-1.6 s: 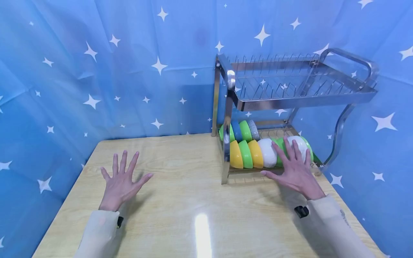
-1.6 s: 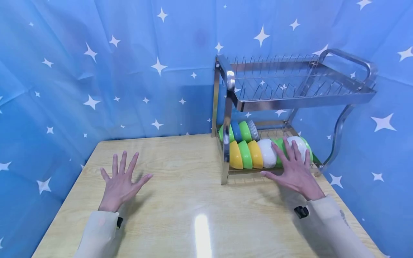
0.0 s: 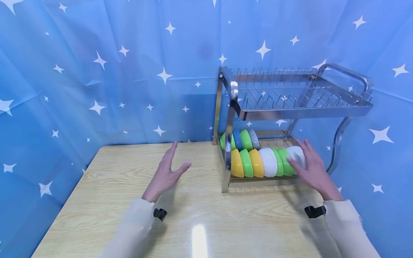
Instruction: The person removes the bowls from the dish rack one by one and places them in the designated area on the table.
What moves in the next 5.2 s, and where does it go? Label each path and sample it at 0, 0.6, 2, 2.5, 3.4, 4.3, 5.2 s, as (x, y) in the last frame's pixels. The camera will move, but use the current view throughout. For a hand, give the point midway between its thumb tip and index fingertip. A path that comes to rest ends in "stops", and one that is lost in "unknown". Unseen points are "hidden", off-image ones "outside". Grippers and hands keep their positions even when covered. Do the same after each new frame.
green plastic bowl: (308, 157) (308, 157) (307, 159) (309, 158) (311, 155) (312, 144) (280, 143)
left hand: (188, 152) (220, 149) (235, 146) stops
right hand: (299, 149) (311, 145) (315, 155) (320, 154) (328, 150) (328, 142) (294, 148)

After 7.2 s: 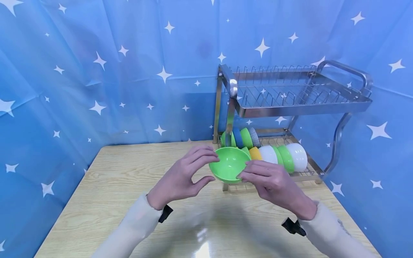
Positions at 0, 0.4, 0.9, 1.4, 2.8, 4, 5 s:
green plastic bowl: (230, 165) (223, 167) (219, 168) (207, 158) (145, 141) (138, 149) (136, 150)
left hand: (221, 171) (216, 183) (215, 184) (204, 173) (152, 149) (145, 157) (157, 144)
right hand: (247, 178) (240, 180) (235, 181) (235, 161) (233, 134) stops

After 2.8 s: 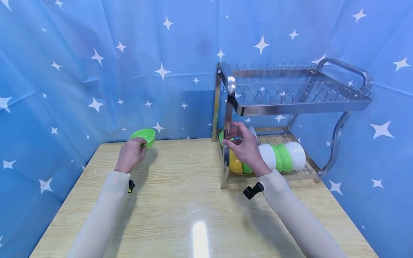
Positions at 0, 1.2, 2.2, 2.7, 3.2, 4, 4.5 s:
green plastic bowl: (143, 138) (136, 147) stops
left hand: (150, 146) (144, 154) (156, 142) (177, 139) (199, 139) (226, 131) (233, 127)
right hand: (231, 133) (230, 133) (231, 134) (231, 134) (231, 135) (251, 138) (285, 135)

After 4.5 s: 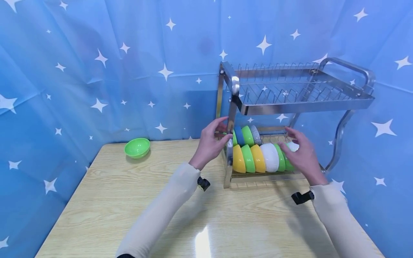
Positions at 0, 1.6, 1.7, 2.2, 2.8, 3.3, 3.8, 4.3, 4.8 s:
white bowl: (294, 148) (299, 154) (299, 154) (301, 153) (302, 146) (297, 137) (278, 136) (268, 140) (261, 145)
right hand: (288, 135) (310, 150) (311, 150) (313, 148) (314, 144) (309, 137) (291, 141) (279, 149) (273, 157)

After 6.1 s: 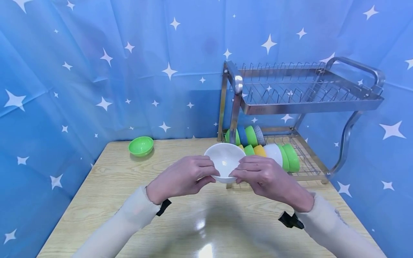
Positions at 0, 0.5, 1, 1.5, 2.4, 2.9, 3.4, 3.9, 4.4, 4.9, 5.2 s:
white bowl: (225, 162) (219, 160) (198, 143) (180, 134) (171, 140) (170, 143) stops
left hand: (222, 180) (216, 176) (201, 159) (187, 146) (179, 149) (177, 152) (177, 153) (180, 148) (191, 143) (216, 142) (228, 139)
right hand: (238, 180) (233, 175) (244, 145) (240, 133) (238, 134) (237, 135) (237, 135) (237, 136) (237, 136) (237, 137) (240, 136)

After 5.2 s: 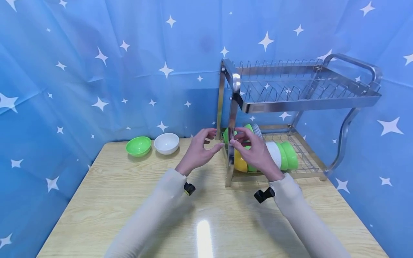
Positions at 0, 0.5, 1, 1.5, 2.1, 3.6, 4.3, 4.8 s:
green plastic bowl: (290, 156) (290, 156) (290, 156) (290, 156) (290, 154) (293, 138) (274, 139) (260, 145)
left hand: (226, 138) (237, 130) stops
right hand: (238, 135) (266, 134) (294, 139) (298, 148) (297, 152) (307, 140) (289, 144) (275, 151)

